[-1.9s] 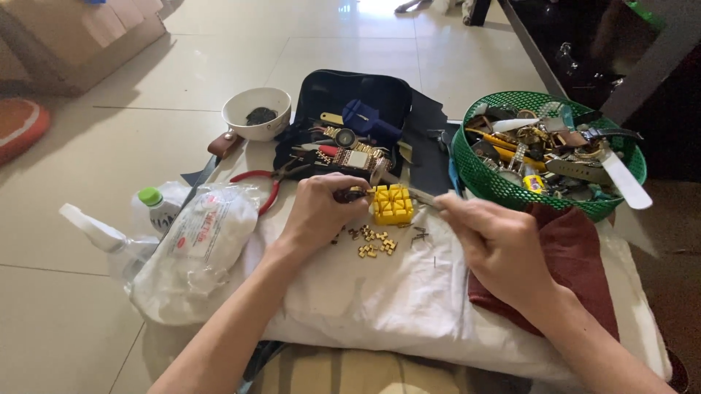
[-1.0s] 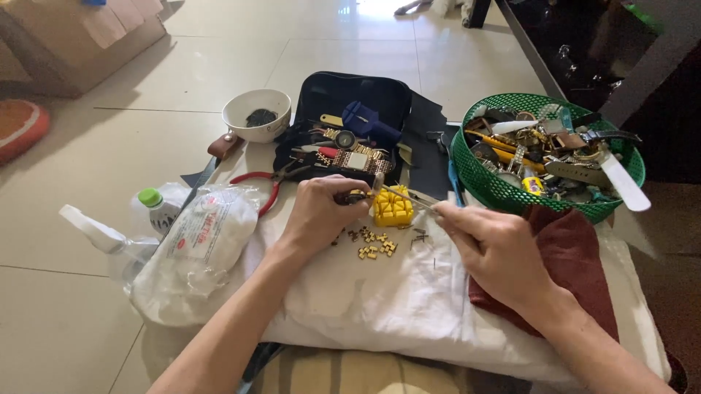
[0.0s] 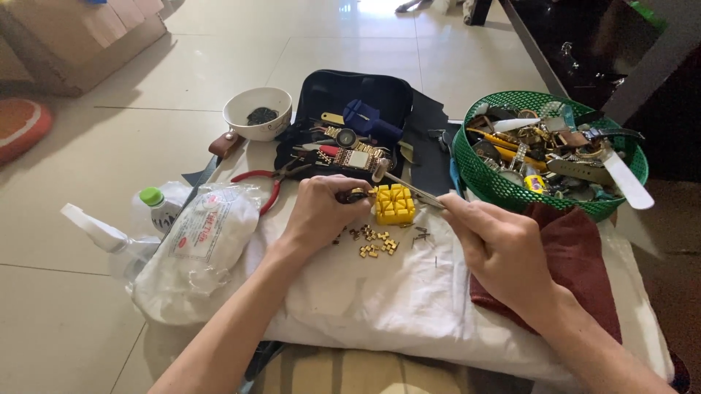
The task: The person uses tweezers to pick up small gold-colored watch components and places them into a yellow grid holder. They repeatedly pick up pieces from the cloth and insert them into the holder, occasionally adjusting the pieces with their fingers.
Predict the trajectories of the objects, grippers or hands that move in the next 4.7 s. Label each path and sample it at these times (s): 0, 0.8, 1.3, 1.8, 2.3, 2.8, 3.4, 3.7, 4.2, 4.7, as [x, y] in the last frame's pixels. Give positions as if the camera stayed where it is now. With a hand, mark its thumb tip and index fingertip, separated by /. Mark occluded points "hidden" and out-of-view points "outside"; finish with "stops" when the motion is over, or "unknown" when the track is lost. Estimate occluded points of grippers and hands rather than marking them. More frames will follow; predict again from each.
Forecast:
small metal watch hammer: [428, 197] [426, 205] [429, 196] [442, 197] [441, 203] stops
gold watch with round dark dial: [353, 195] [353, 197] [353, 196] [352, 196] [351, 194] [343, 191] [340, 185] [353, 179] [366, 187] [363, 192]
left hand: [372, 206]/[371, 192] [372, 205]/[370, 187] [369, 206]/[373, 191] [369, 206]/[373, 191] [370, 201]/[372, 190] [370, 191]/[370, 180] [370, 185]/[361, 173] [350, 165]/[335, 146] [357, 171]/[363, 162] [378, 200]/[375, 184]
right hand: [448, 215]/[438, 199] [443, 223]/[431, 207] [451, 218]/[440, 199] [452, 207]/[446, 195] [450, 212]/[452, 201] [415, 207]/[411, 198] [397, 208]/[392, 199] [393, 208]/[390, 198] [387, 203]/[383, 187] [386, 206]/[382, 200]

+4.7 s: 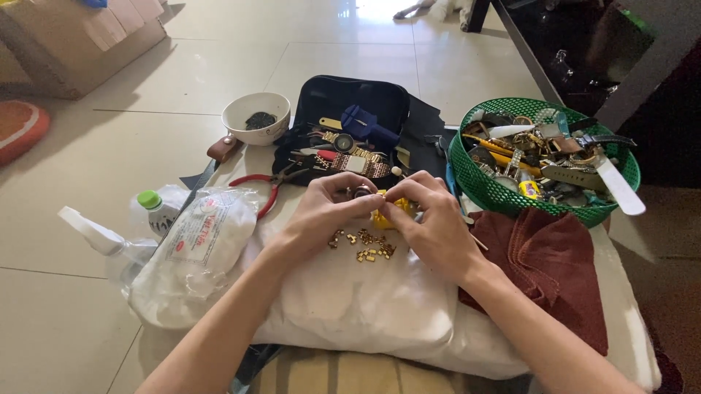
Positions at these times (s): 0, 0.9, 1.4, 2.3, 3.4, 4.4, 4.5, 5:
gold watch with round dark dial: [363, 194] [337, 188] [341, 194] [340, 192] [358, 195] stops
small gold watch band link: [337, 234] [337, 234] [336, 232] [333, 229] [385, 195] stops
left hand: [377, 202]/[374, 187] [351, 177]/[348, 172] [354, 181]/[352, 177] [358, 189]/[357, 181] [378, 205]/[380, 192] [375, 212]/[378, 197] [378, 213]/[379, 198] [378, 207]/[379, 195]
right hand: [385, 208]/[381, 202] [349, 245]/[346, 246] [341, 249]/[338, 246] [343, 249]/[344, 244] [394, 205]/[384, 187] stops

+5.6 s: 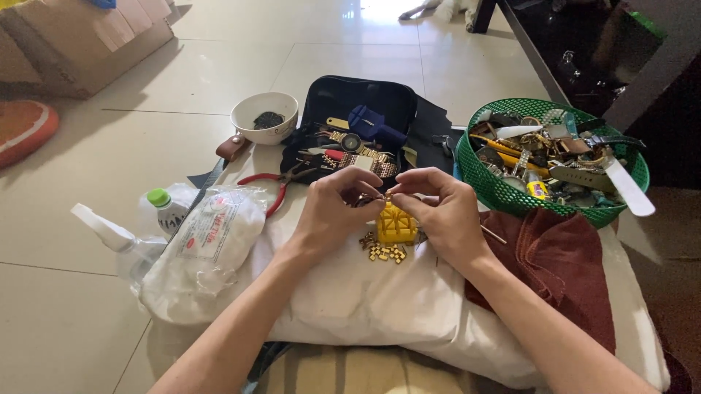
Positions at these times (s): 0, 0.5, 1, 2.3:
small gold watch band link: [388, 196] [383, 197] [380, 198] [373, 195]
right hand: [391, 201]/[392, 179] [391, 205]/[389, 182] [392, 207]/[383, 182] [406, 242]/[398, 239]

